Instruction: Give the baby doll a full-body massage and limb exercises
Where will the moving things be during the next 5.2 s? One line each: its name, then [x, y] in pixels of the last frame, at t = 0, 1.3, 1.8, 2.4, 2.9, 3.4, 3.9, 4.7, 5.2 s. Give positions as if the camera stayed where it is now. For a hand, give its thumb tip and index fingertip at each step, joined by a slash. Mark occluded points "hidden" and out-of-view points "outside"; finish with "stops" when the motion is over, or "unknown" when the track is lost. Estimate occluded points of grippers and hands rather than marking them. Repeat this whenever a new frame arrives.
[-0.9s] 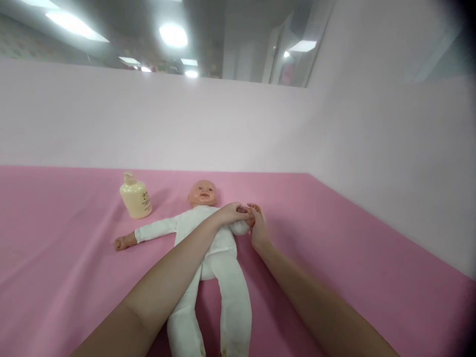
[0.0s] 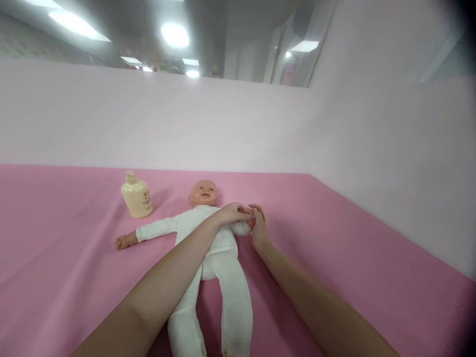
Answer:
baby doll in white suit: [210, 248] [211, 248] [211, 248] [211, 248] [211, 247] [211, 248] [213, 247] [212, 242] [196, 242]
left hand: [256, 218]/[247, 215] [255, 220]/[248, 215] [256, 220]/[245, 213] [255, 219]/[245, 214] [254, 219]/[245, 211] [254, 220]/[246, 210] [254, 219]/[249, 211] [170, 239]/[168, 243] [140, 224]/[132, 228]
right hand: [254, 208]/[251, 207] [258, 206]/[251, 208] [252, 208]/[250, 206] [252, 209]/[251, 207] [251, 209]/[249, 207] [251, 209]/[249, 206] [252, 209]/[250, 207] [261, 214]/[267, 201] [168, 213]/[152, 204]

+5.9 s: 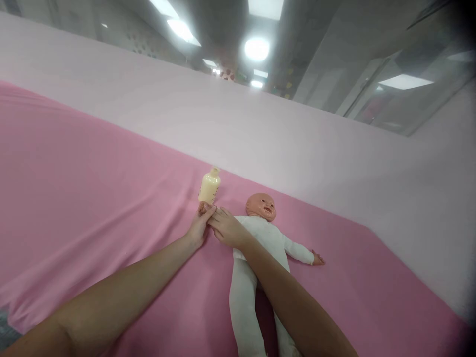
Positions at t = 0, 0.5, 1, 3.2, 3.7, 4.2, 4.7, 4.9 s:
baby doll in white suit: [263, 248] [256, 255] stops
left hand: [215, 206]/[213, 205] [225, 218]/[224, 211] [225, 218]/[227, 214] [226, 223]/[230, 214] [225, 221]/[229, 208] [226, 216]/[225, 214] [230, 223]/[224, 219] [230, 224]/[225, 221]
right hand: [213, 226]/[199, 219] [227, 221]/[223, 207] [223, 226]/[218, 213] [226, 219]/[223, 224] [226, 224]/[221, 218] [225, 223]/[219, 213] [225, 228]/[217, 219] [224, 231]/[217, 221]

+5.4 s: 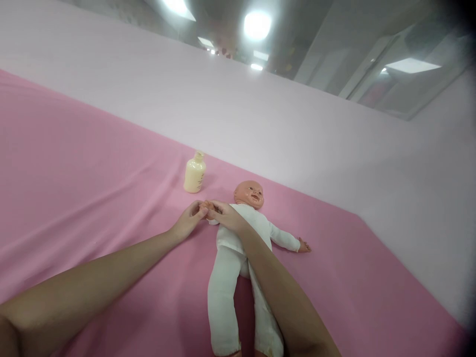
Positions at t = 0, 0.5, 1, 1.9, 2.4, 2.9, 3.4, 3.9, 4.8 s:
baby doll in white suit: [238, 247] [238, 247] [238, 247] [238, 247] [238, 247] [238, 247] [239, 248] [239, 248] [246, 240]
left hand: [209, 206]/[208, 208] [211, 208]/[209, 208] [210, 208]/[209, 208] [207, 202]/[207, 203] [204, 200]/[205, 203] [209, 207]/[210, 206] [206, 203]/[208, 206] [205, 203]/[205, 206] [186, 193]/[191, 199]
right hand: [203, 209]/[207, 213] [209, 209]/[203, 200] [207, 212]/[203, 202] [204, 219]/[200, 205] [205, 212]/[202, 199] [204, 217]/[200, 201] [202, 217]/[199, 206] [203, 219]/[197, 211] [216, 232]/[208, 230]

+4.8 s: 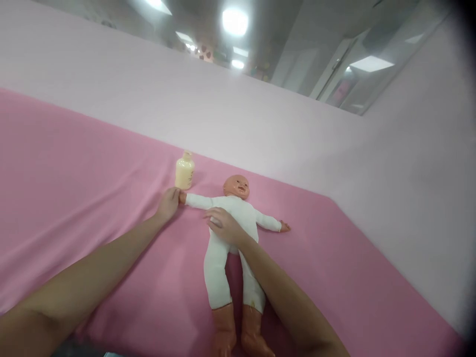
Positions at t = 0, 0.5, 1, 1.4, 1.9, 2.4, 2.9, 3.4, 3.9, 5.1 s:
left hand: [178, 189]/[183, 195] [184, 199]/[183, 196] [231, 326]/[246, 273] [227, 323]/[243, 293] [232, 345]/[229, 301] [226, 320]/[229, 322] [233, 331]/[236, 307] [233, 344]/[238, 298] [230, 345]/[236, 296] [235, 334]/[243, 312]
right hand: [208, 220]/[200, 219] outside/[201, 313] [247, 329]/[241, 282] [233, 356]/[231, 295] [239, 322]/[239, 303] [236, 320]/[237, 318] [244, 312]/[253, 304] [251, 297]/[262, 291] [254, 304]/[257, 283] [246, 321]/[234, 292]

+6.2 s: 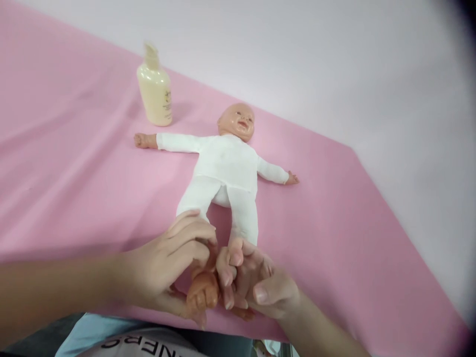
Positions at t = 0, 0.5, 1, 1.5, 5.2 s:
left hand: [209, 314]/[203, 272] [206, 326]/[215, 280] [199, 311]/[217, 289] [200, 311]/[217, 276] [216, 295]/[243, 288]
right hand: [254, 293]/[239, 263] [277, 314]/[246, 266] [268, 346]/[251, 292] [289, 335]/[243, 291] [236, 258]/[228, 260]

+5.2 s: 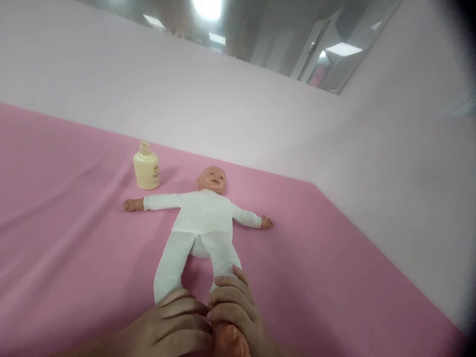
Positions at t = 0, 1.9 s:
left hand: outside/[221, 346] [187, 298]/[207, 273]

